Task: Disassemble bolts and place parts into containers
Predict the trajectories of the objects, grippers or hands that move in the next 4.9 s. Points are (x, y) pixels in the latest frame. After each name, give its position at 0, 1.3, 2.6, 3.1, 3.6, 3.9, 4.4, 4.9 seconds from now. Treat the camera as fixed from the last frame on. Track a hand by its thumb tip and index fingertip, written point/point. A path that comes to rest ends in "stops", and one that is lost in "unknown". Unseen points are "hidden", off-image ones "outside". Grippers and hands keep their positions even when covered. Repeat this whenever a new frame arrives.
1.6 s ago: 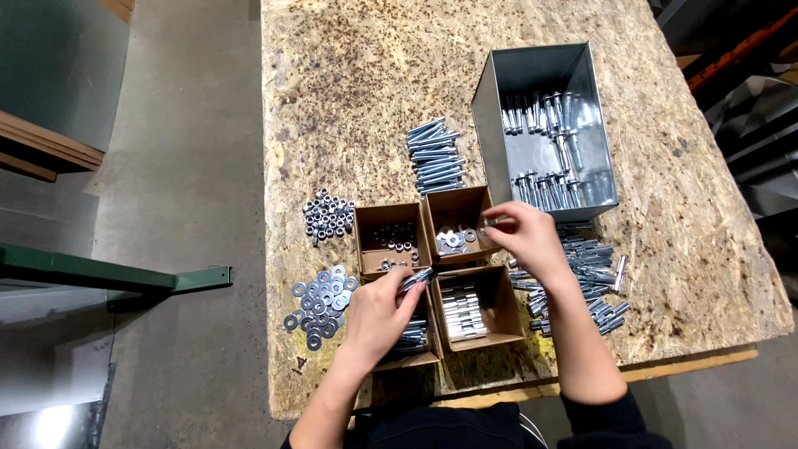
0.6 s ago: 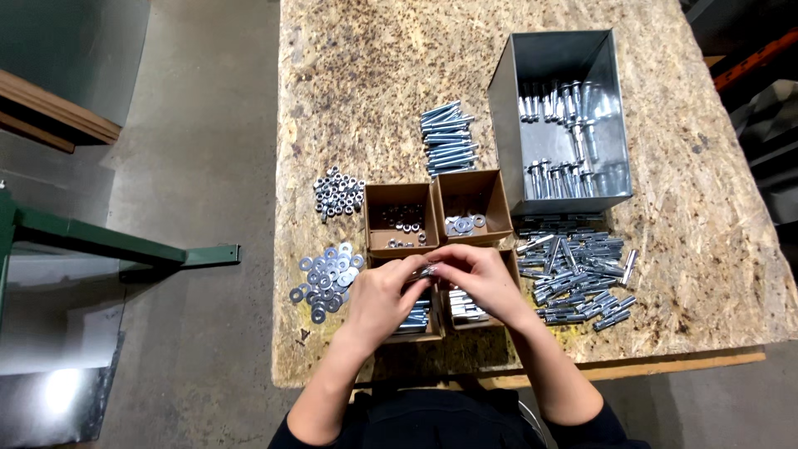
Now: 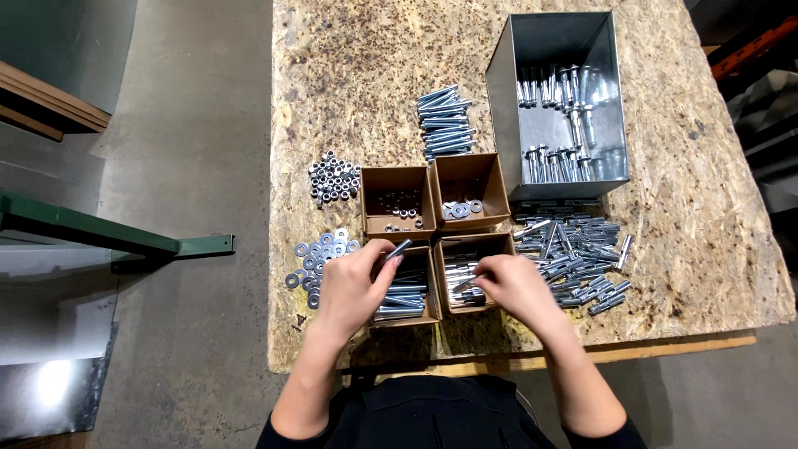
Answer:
steel bolt: hidden hidden hidden hidden (576, 106) (527, 194) (434, 261) (419, 280)
left hand: (395, 260)/(395, 251) (399, 265)/(394, 272) unknown
right hand: (477, 284)/(475, 280) (580, 279)/(569, 269) (552, 96)/(561, 93) (555, 92)/(564, 94) (564, 120)/(569, 125) (539, 186)/(538, 184) (447, 257)/(437, 241) (429, 265)/(428, 265)

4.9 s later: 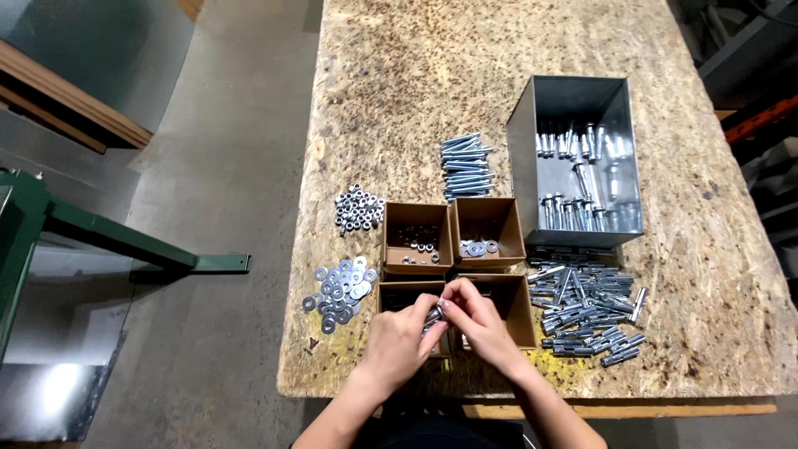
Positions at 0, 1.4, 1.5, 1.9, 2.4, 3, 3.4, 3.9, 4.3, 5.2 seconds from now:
steel bolt: (433, 317) (407, 299) (403, 295) (402, 295) (403, 292) (394, 286) (396, 288) (396, 288) (398, 287) (406, 286)
steel hex nut: hidden (424, 290) (419, 286) (418, 288) (412, 279) (409, 271) (409, 279) (412, 276) (410, 277) (411, 252)
flat metal washer: hidden (420, 294) (415, 290) (413, 289) (410, 286) (405, 278) (405, 283) (406, 280) (405, 281) (412, 281)
left hand: (443, 322)/(435, 300) (427, 305)/(416, 287) (424, 303)/(412, 285) (422, 298)/(410, 282) (419, 297)/(406, 279) (411, 292)/(400, 276) (412, 292)/(401, 275) (413, 291)/(404, 274) (413, 291)/(402, 273) (420, 291)/(406, 277)
right hand: (443, 303)/(442, 303) (423, 290)/(417, 284) (420, 285)/(412, 278) (418, 287)/(415, 282) (411, 277)/(413, 283) (409, 274)/(403, 267) (408, 277)/(406, 275) (417, 278)/(413, 269) (409, 272)/(408, 277) (410, 254)/(412, 253)

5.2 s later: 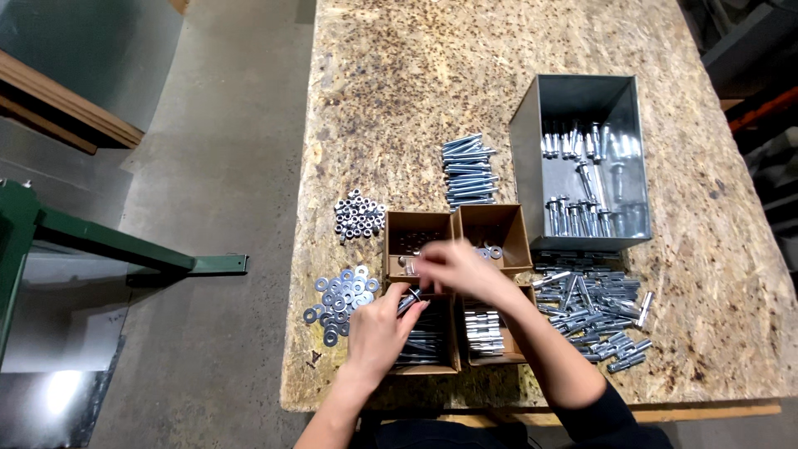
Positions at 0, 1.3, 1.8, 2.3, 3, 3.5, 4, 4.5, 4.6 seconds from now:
steel bolt: (408, 301) (423, 306) (457, 318) (438, 310) hidden hidden hidden hidden hidden
flat metal washer: (414, 294) (476, 241) hidden hidden hidden hidden hidden hidden hidden
metal sleeve: (405, 303) (425, 305) (479, 314) (487, 314) hidden hidden hidden hidden hidden
left hand: (423, 306)/(408, 290) (425, 313)/(424, 300) (462, 328)/(463, 309) (435, 317)/(436, 307) (412, 330)/(415, 327) (489, 323)/(496, 320) (522, 288)/(522, 287) (511, 264)/(513, 265) (512, 261)/(513, 263)
right hand: (412, 268)/(414, 266) (473, 249)/(478, 236) (488, 317)/(482, 304) (492, 327)/(494, 321) (539, 345)/(528, 329) (607, 286)/(604, 273) (572, 192)/(581, 185) (565, 186)/(567, 177) (573, 186)/(573, 179)

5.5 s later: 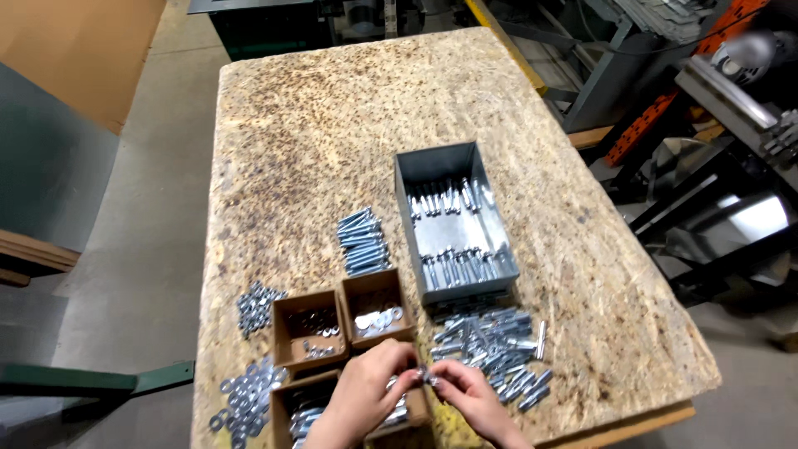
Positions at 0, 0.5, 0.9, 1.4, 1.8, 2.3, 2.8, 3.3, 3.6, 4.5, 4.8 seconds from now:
steel bolt: (426, 375) (357, 429) (332, 411) (325, 390) (318, 366) (310, 346) (355, 329) (373, 323) (395, 316) (368, 375) (365, 386)
steel hex nut: hidden hidden hidden (312, 386) (311, 365) (303, 329) hidden hidden hidden hidden hidden
flat metal washer: hidden hidden hidden (322, 385) (317, 364) (308, 343) (350, 326) (364, 323) (382, 314) hidden hidden
metal sleeve: hidden hidden hidden hidden hidden hidden hidden hidden hidden (360, 376) (347, 386)
left hand: (413, 368)/(408, 353) (351, 401)/(344, 432) (320, 399)/(317, 404) (307, 379)/(303, 384) (303, 357)/(306, 359) (304, 323)/(297, 334) (305, 325)/(303, 322) (358, 331)/(361, 311) (375, 316)/(377, 301) (356, 391)/(361, 363) (338, 390)/(334, 383)
right hand: (436, 375)/(429, 371) (362, 431)/(356, 421) (338, 410)/(328, 407) (329, 391)/(320, 394) (326, 370)/(313, 368) (314, 345)/(307, 346) (362, 334)/(352, 332) (373, 322)/(365, 320) (399, 320)/(390, 319) (380, 357)/(365, 362) (368, 370)/(361, 376)

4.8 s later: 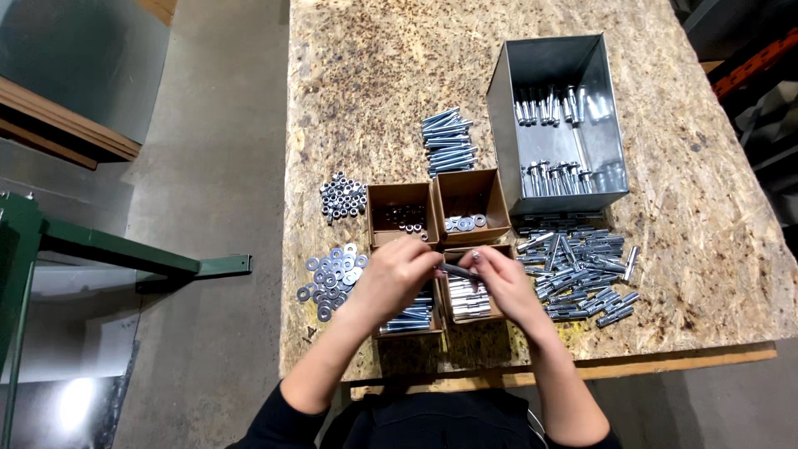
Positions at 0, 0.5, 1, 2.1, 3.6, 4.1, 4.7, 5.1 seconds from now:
steel bolt: (466, 272) (514, 271) (541, 278) (528, 273) (434, 266) (426, 281) hidden hidden
metal sleeve: (451, 268) (427, 278) hidden hidden hidden hidden hidden hidden
left hand: (443, 270)/(438, 264) (417, 283)/(415, 277) (469, 271)/(468, 269) (468, 251)/(474, 250) (447, 272)/(441, 267) (403, 286)/(408, 281) (442, 266)/(432, 270) (554, 230)/(541, 232)
right hand: (473, 257)/(461, 264) (527, 272)/(515, 274) (555, 277)/(542, 277) (542, 288)/(531, 266) (449, 287)/(439, 264) (455, 280)/(449, 273) (610, 246)/(600, 239) (555, 151)/(549, 150)

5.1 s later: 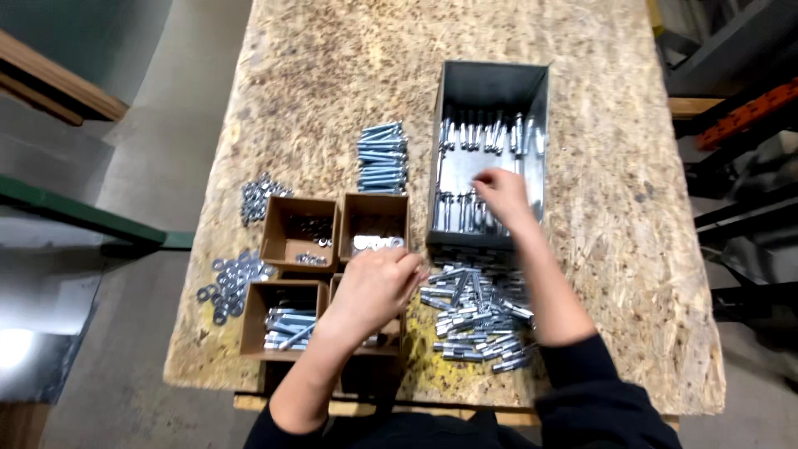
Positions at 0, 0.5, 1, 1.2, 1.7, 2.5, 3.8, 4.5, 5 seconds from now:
steel bolt: hidden hidden (426, 232) (402, 259) (343, 282) (245, 302) (248, 258) (224, 270) (290, 297)
steel hex nut: hidden hidden hidden (412, 247) (354, 260) (264, 281) (264, 249) hidden hidden
flat metal washer: hidden hidden hidden (410, 250) (350, 266) (253, 293) (257, 250) (297, 236) hidden
left hand: (425, 275)/(415, 274) (386, 280)/(381, 276) (389, 277)/(389, 257) (394, 286)/(388, 260) (341, 303)/(331, 284) (256, 315)/(252, 292) (259, 264)/(261, 247) (237, 274)/(241, 260) (295, 306)/(298, 288)
right hand: (473, 184)/(471, 182) (452, 166)/(451, 173) (422, 233)/(423, 221) (399, 271)/(398, 256) (359, 260)/(368, 279) (267, 279)/(263, 270) (265, 247)/(264, 239) (294, 239)/(293, 225) (294, 299)/(293, 279)

